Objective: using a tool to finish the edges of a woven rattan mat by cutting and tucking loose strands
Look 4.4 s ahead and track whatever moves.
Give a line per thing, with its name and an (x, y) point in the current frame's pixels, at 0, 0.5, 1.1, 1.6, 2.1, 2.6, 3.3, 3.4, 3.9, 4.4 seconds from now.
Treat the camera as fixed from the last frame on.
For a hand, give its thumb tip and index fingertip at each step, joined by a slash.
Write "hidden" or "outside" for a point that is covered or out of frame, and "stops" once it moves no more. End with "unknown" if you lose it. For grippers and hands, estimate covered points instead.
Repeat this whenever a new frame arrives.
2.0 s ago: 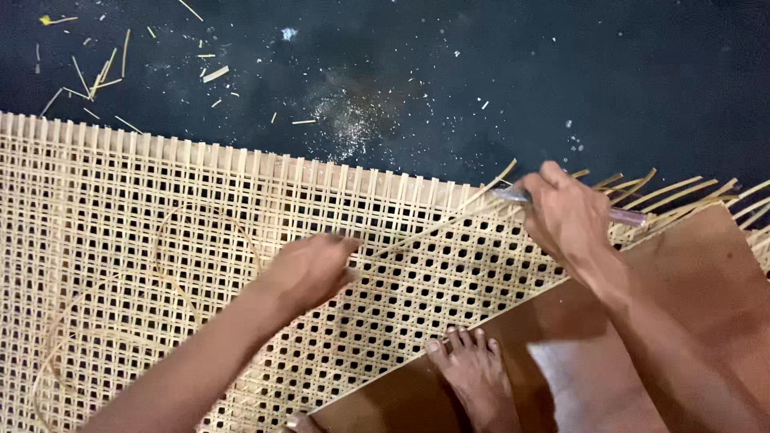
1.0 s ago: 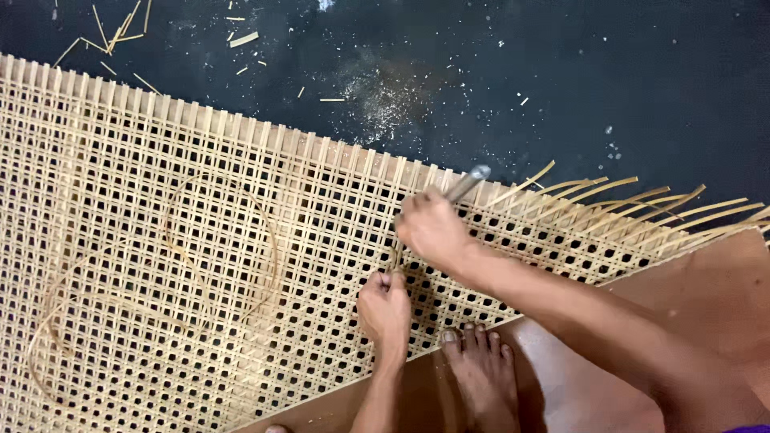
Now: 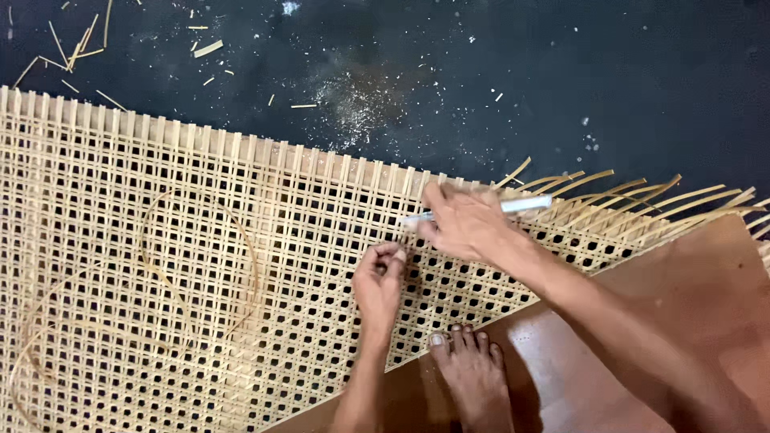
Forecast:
metal weaving tweezers: (479, 210) (445, 177) (467, 219) (499, 214) (512, 209) (471, 173) (497, 203) (504, 195) (469, 170) (492, 166)
thin rattan strand: (402, 241) (399, 236) (397, 235) (425, 221) (441, 221) (415, 234) (423, 227) (420, 229) (418, 232) (430, 217)
left hand: (402, 258)/(400, 249) (403, 253)/(393, 247) (384, 258)/(377, 247) (387, 249)/(370, 226) (435, 237)/(434, 253) (417, 256)/(421, 269) (419, 245)/(426, 254) (422, 255)/(430, 262) (423, 253)/(435, 261) (417, 225)/(433, 230)
right hand: (426, 226)/(431, 213) (410, 213)/(420, 219) (432, 227)/(433, 222) (468, 216)/(461, 192) (470, 208)/(475, 191) (440, 212)/(437, 214) (444, 216)/(459, 199) (454, 205)/(458, 199) (432, 205)/(438, 211) (448, 195)/(453, 198)

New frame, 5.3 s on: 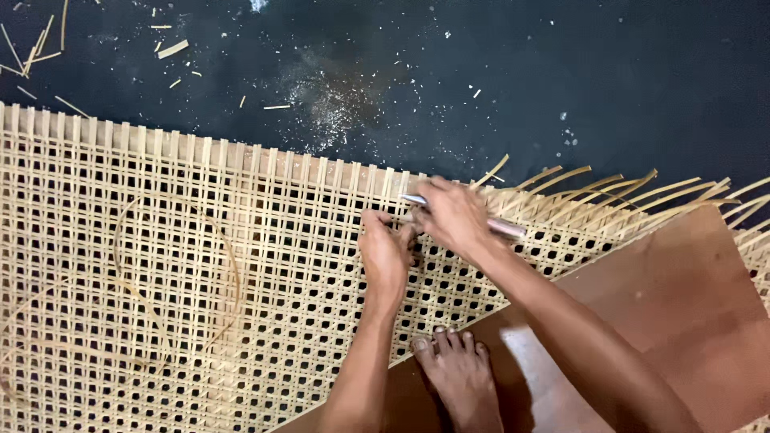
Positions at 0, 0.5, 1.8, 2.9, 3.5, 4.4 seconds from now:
metal weaving tweezers: (463, 215) (510, 196) (466, 179) (478, 197) (560, 167) (289, 342)
thin rattan strand: (407, 220) (443, 204) (415, 235) (433, 213) (474, 198) (399, 231)
left hand: (405, 229)/(393, 223) (401, 226)/(385, 213) (416, 248)/(423, 260) (425, 227)/(416, 224) (187, 369)/(186, 353) (250, 358)/(245, 339)
right hand: (420, 215)/(420, 205) (482, 190)/(482, 175) (425, 207)/(430, 213) (443, 208)/(444, 198) (521, 170)/(544, 164) (258, 359)/(263, 347)

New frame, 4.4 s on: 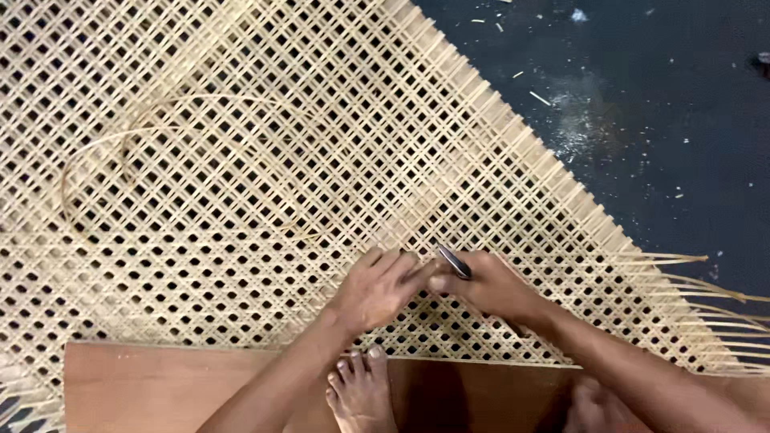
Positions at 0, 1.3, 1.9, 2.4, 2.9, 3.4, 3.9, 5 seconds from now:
metal weaving tweezers: (479, 289) (428, 221) (436, 228) (444, 226) (447, 258) (459, 231) (454, 230) (493, 238)
thin rattan strand: (423, 275) (335, 267) (338, 260) (359, 244) (395, 273) (364, 253) (381, 245) (388, 257)
left hand: (415, 280)/(430, 262) (345, 290)/(345, 299) (342, 278)/(345, 294) (355, 262)/(361, 270) (382, 279)/(385, 270) (372, 271)/(369, 286) (387, 256)/(372, 250) (391, 275)/(387, 260)
right hand: (439, 286)/(433, 278) (386, 244)/(391, 246) (393, 241)/(403, 247) (392, 231)/(397, 233) (411, 274)/(417, 265) (416, 241)/(415, 239) (405, 243)/(413, 228) (453, 240)/(449, 239)

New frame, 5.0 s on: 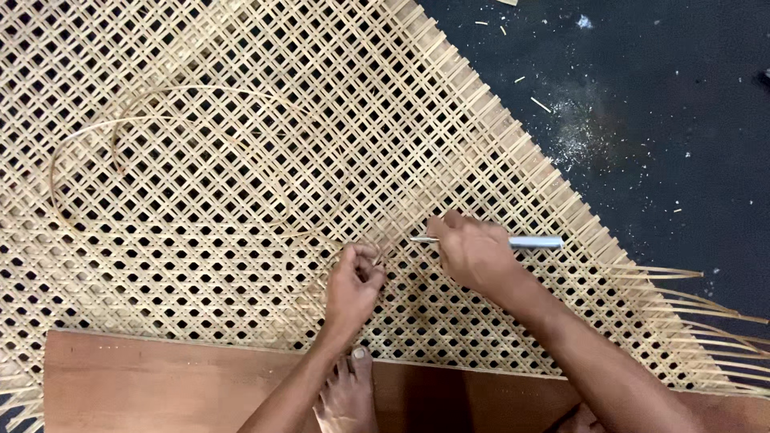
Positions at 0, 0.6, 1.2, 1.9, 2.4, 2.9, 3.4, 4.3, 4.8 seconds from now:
metal weaving tweezers: (487, 241) (474, 222) (465, 254) (482, 234) (476, 249) (468, 224) (600, 249) (541, 273) (503, 238)
thin rattan strand: (380, 255) (387, 251) (395, 257) (394, 248) (410, 236) (377, 246) (429, 246) (446, 285) (402, 257)
left hand: (383, 273)/(379, 258) (390, 260)/(377, 246) (394, 270)/(391, 266) (398, 251)/(386, 248) (390, 241)/(387, 221) (336, 255)/(342, 230) (342, 255)/(344, 235) (456, 313)/(419, 285) (402, 271)/(396, 294)
right hand: (446, 240)/(443, 240) (432, 238)/(435, 239) (420, 250)/(429, 237) (428, 234)/(438, 238) (447, 239)/(448, 238) (440, 221)/(444, 234) (561, 263)/(558, 264) (525, 275)/(500, 279) (469, 246)/(456, 241)

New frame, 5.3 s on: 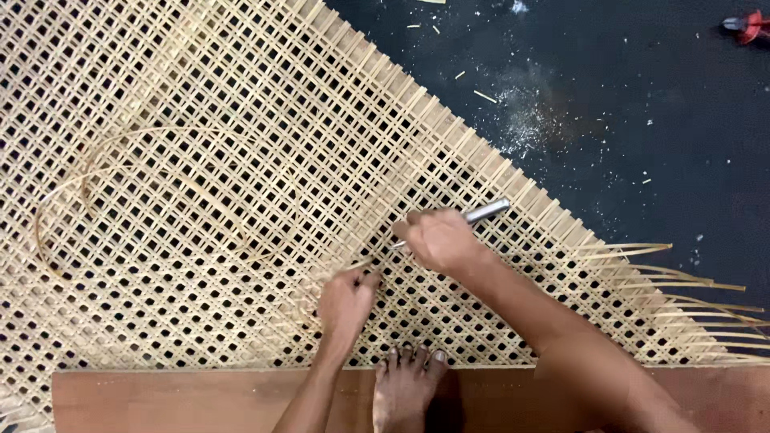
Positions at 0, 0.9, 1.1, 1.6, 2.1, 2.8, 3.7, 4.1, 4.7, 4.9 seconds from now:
metal weaving tweezers: (451, 225) (434, 251) (450, 273) (461, 234) (456, 249) (491, 267) (477, 217) (464, 247) (483, 235) (468, 243)
thin rattan strand: (366, 265) (375, 264) (405, 278) (387, 267) (398, 258) (438, 265) (394, 256) (409, 255) (395, 251) (369, 260)
left hand: (376, 284)/(377, 301) (384, 283)/(375, 271) (408, 290)/(404, 262) (390, 289)/(391, 301) (402, 256)/(391, 263) (439, 265)/(447, 262) (431, 356)/(410, 347) (431, 356)/(410, 348) (440, 356)/(416, 345) (425, 356)/(410, 344)
right hand: (413, 243)/(411, 247) (405, 259)/(404, 260) (424, 280)/(420, 279) (428, 250)/(428, 250) (423, 249)/(417, 235) (468, 259)/(462, 258) (447, 241)/(440, 242) (449, 247)/(432, 243) (449, 232)/(457, 237) (445, 250)/(445, 255)

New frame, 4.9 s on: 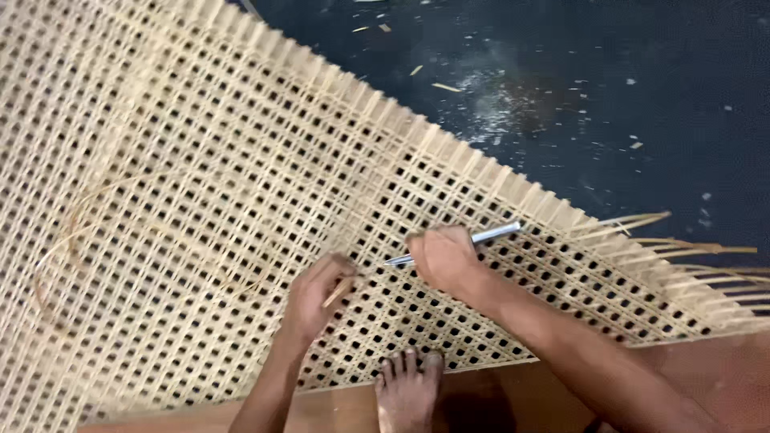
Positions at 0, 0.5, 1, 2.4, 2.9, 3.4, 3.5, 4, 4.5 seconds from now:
metal weaving tweezers: (454, 244) (643, 237) (484, 270) (490, 232) (506, 268) (535, 232) (517, 230) (525, 237) (486, 247)
thin rattan strand: (359, 274) (481, 239) (423, 285) (414, 262) (448, 275) (447, 259) (441, 256) (451, 251) (442, 253)
left hand: (431, 363)/(416, 351) (452, 371)/(452, 366) (442, 341)/(435, 341) (416, 276)/(420, 285) (454, 292)/(438, 271) (441, 280)/(436, 295) (439, 280)/(435, 295) (449, 258)/(432, 260) (441, 261)/(431, 257)
right hand: (431, 255)/(432, 260) (604, 235)/(600, 225) (481, 273)/(460, 272) (461, 253)/(452, 247) (470, 279)/(466, 275) (490, 241)/(493, 248) (478, 241)/(480, 246) (479, 247)/(485, 239) (469, 253)/(467, 241)

